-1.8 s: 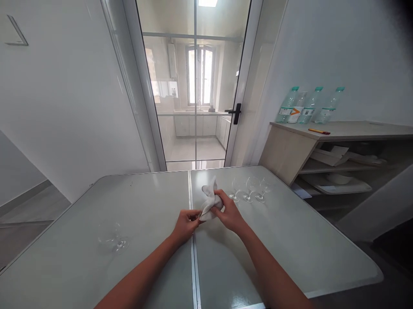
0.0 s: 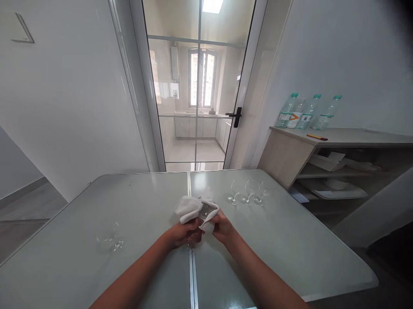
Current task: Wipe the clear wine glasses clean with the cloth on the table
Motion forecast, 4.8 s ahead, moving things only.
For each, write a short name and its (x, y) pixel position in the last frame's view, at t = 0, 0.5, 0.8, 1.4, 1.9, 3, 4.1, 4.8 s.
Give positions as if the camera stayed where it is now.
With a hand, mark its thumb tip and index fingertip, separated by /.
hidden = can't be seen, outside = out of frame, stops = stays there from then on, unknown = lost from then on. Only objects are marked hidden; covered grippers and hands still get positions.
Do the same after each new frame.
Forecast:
white cloth: (196, 211) (202, 209) (206, 205) (198, 210) (195, 233) (191, 231) (196, 229) (193, 243)
clear wine glass: (201, 219) (201, 215) (201, 211) (197, 208) (194, 213) (190, 209) stops
left hand: (201, 222)/(196, 233) (200, 225)/(200, 230) (204, 220)/(201, 229) (198, 209)/(197, 204) (188, 205)/(195, 200) (182, 201)/(187, 194) (180, 200)/(184, 193) (185, 204)/(191, 196)
right hand: (208, 217)/(202, 204) (204, 216)/(207, 218) (214, 198)/(208, 200) (202, 206)/(196, 204) (197, 214)/(193, 223) (198, 222)/(197, 219) (202, 220)/(198, 218) (193, 225)/(198, 229)

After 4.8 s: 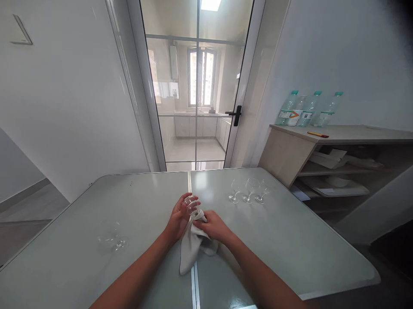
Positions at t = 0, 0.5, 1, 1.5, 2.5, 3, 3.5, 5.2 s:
white cloth: (194, 242) (207, 210) (209, 208) (216, 209) (212, 226) (209, 236) (237, 233) (164, 227)
clear wine glass: (192, 208) (188, 201) (192, 205) (200, 204) (187, 212) (190, 211) (200, 211) (242, 201)
left hand: (185, 204)/(191, 195) (185, 204)/(181, 194) (194, 212)/(187, 200) (196, 214)/(189, 199) (184, 213)/(178, 201) (188, 215)/(184, 199) (197, 219)/(196, 194) (183, 198)/(188, 204)
right hand: (194, 224)/(199, 228) (211, 200)/(208, 204) (210, 209)/(206, 203) (213, 211)/(207, 205) unknown

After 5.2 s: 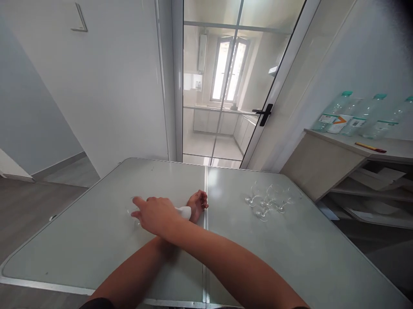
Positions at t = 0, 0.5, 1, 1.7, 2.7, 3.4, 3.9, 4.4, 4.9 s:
white cloth: (183, 213) (229, 224) (229, 219) (226, 234) (227, 199) (227, 203) (231, 204) (229, 206) (232, 200)
clear wine glass: (138, 215) (201, 194) (212, 197) (200, 192) (217, 205) (218, 206) (220, 212) stops
left hand: (201, 189)/(205, 196) (200, 191)/(210, 205) (221, 211)/(219, 206) (212, 200)/(207, 201) (220, 215)/(213, 222) (217, 211)/(214, 214) (222, 216)/(216, 224) stops
right hand: (136, 214)/(139, 206) (207, 190)/(212, 195) (236, 203)/(235, 190) (223, 216)/(220, 215) (229, 211)/(227, 202) (231, 200)/(227, 189) (227, 218)/(221, 203) (233, 203)/(225, 198) (233, 211)/(226, 206)

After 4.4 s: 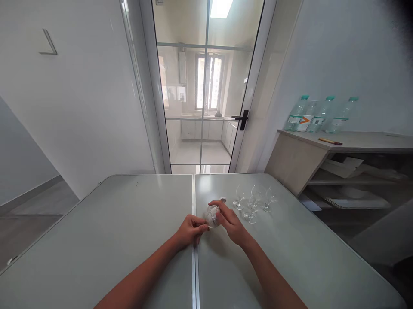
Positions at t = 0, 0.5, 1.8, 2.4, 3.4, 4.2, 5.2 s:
white cloth: (214, 214) (216, 207) (217, 215) (221, 201) (209, 220) (208, 221) (204, 225)
clear wine glass: (209, 219) (210, 218) (211, 221) (209, 218) (207, 224) (204, 224) (202, 213)
right hand: (217, 211)/(209, 206) (217, 219)/(211, 215) (220, 209)/(211, 206) (232, 198)/(225, 198) (209, 230)/(210, 233) (204, 224)/(205, 229) (212, 206)/(207, 198)

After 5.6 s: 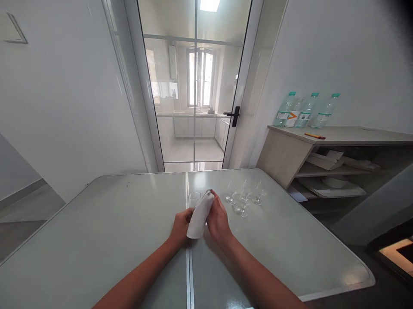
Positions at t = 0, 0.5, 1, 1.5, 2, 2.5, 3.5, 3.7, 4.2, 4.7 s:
white cloth: (201, 215) (201, 224) (199, 232) (197, 241) (203, 224) (197, 226) (204, 225) (208, 220) (218, 227) (273, 231)
clear wine glass: (194, 208) (194, 210) (191, 217) (185, 214) (186, 210) (186, 209) (188, 208) (187, 209) (209, 205) (259, 204)
left hand: (199, 219)/(201, 217) (195, 214)/(199, 220) (195, 215)/(194, 204) (192, 220)/(191, 207) (196, 213)/(191, 203) (194, 214)/(184, 201) (196, 213)/(185, 198) (194, 211)/(184, 198) (196, 221)/(193, 201) (198, 213)/(198, 216)
right hand: (216, 196)/(208, 191) (196, 210)/(197, 210) unknown

